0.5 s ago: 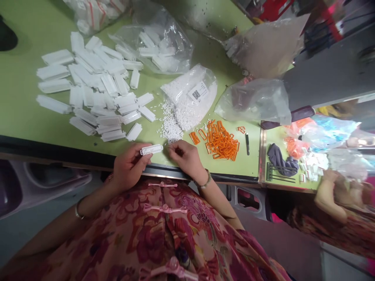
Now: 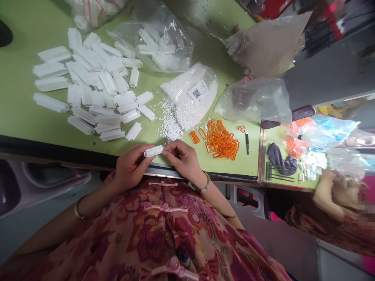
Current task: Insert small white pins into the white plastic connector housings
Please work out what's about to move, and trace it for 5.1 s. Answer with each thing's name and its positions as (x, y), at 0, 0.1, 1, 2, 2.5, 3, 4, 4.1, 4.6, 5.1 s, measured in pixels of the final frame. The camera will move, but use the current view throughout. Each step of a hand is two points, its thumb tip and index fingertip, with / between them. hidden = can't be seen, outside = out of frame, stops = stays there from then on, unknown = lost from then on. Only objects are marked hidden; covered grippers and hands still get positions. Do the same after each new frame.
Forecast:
white plastic connector housing: (154, 151) (154, 152) (152, 149) (156, 156) (150, 137) hidden hidden hidden hidden hidden
white plastic connector housing: (134, 130) (134, 130) (134, 130) (134, 130) (134, 130) (134, 130) (134, 130) (136, 133) (152, 151) (160, 149)
left hand: (151, 156)/(154, 150) (151, 158)/(155, 151) (150, 154)/(152, 148) (151, 160)/(155, 154) (148, 139)/(148, 131) unknown
right hand: (161, 152)/(164, 153) (160, 153)/(164, 153) (164, 149)/(165, 152) (157, 160)/(157, 154) (167, 157)/(165, 149) (174, 161)/(169, 161) (176, 161)/(172, 161) (175, 161)/(172, 161) (151, 156)/(154, 143) (160, 155)/(162, 145)

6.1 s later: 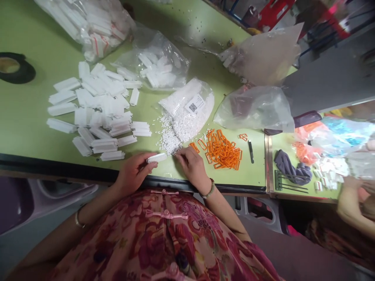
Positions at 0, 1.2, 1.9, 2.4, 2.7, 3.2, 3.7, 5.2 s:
white plastic connector housing: (157, 158) (153, 163) (151, 161) (152, 162) (154, 163) (154, 165) stops
left hand: (156, 162)/(157, 157) (151, 166)/(153, 161) (150, 164)/(151, 160) (152, 165)/(153, 160) (153, 166)/(154, 162) (154, 168)/(156, 164) stops
right hand: (176, 155)/(174, 158) (173, 158)/(172, 158) (173, 160)/(170, 158) (169, 159)/(169, 161) (164, 162)/(164, 165) (161, 164)/(161, 168) stops

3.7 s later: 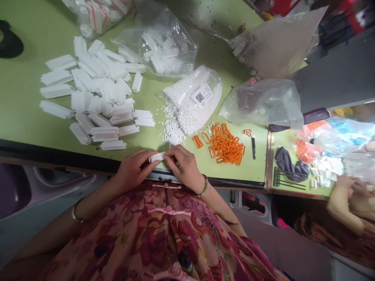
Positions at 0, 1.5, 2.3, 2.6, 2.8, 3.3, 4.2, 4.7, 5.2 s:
white plastic connector housing: (157, 157) (157, 159) (158, 160) (151, 153) (150, 150) (149, 151) (155, 157) stops
left hand: (157, 160)/(158, 157) (156, 160)/(158, 157) (156, 163)/(159, 159) (149, 156)/(152, 152) (147, 154)/(149, 149) (147, 153)/(149, 148) (155, 160)/(156, 156) stops
right hand: (164, 157)/(162, 159) (165, 156)/(162, 158) (161, 160)/(158, 157) (173, 156)/(172, 148) (178, 153)/(174, 153) (170, 149)/(170, 149) (163, 156)/(164, 158) (160, 158)/(163, 155) (172, 159)/(171, 157)

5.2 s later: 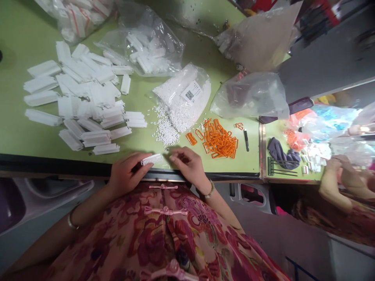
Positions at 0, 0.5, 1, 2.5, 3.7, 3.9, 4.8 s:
white plastic connector housing: (152, 159) (150, 158) (150, 159) (146, 154) (149, 159) stops
left hand: (150, 163)/(153, 158) (149, 161)/(151, 156) (150, 161)/(153, 157) (143, 157)/(145, 152) (150, 161)/(152, 157) (150, 163)/(154, 158) (151, 160)/(152, 155)
right hand: (167, 158)/(166, 156) (169, 153)/(168, 154) (156, 157)/(156, 158) (163, 152)/(164, 156) (157, 156)/(155, 159) (156, 158)/(154, 158) (179, 146)/(178, 148)

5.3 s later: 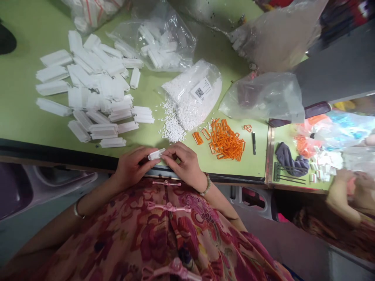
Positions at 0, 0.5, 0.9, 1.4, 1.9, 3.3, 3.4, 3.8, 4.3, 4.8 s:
right hand: (161, 156)/(161, 158) (160, 158)/(160, 157) (160, 158)/(160, 159) (185, 142)/(183, 143) (181, 143)/(180, 145) (159, 156)/(160, 158) (157, 157)/(159, 159) (188, 140)/(186, 139) (182, 145)/(181, 148) (156, 151)/(156, 153)

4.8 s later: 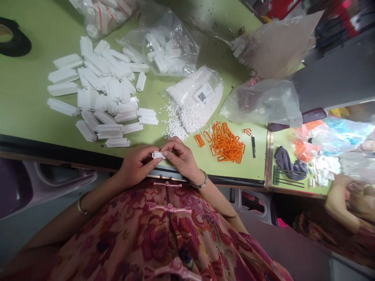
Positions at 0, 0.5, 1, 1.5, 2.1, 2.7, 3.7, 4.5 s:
white plastic connector housing: (159, 155) (159, 156) (159, 157) (162, 158) (152, 150) (150, 154) (153, 152) (151, 156)
left hand: (159, 158)/(160, 155) (159, 158)/(159, 155) (159, 159)/(161, 157) (159, 160)/(161, 156) (151, 154)/(152, 148) (152, 156)/(153, 153) (152, 155)/(153, 150) (152, 158)/(153, 158)
right hand: (160, 151)/(159, 154) (159, 153)/(159, 154) (161, 155)/(161, 157) (166, 152)/(166, 154) (165, 137)/(166, 141) (151, 152)/(153, 154) (173, 147)/(172, 149) (153, 155)/(153, 158)

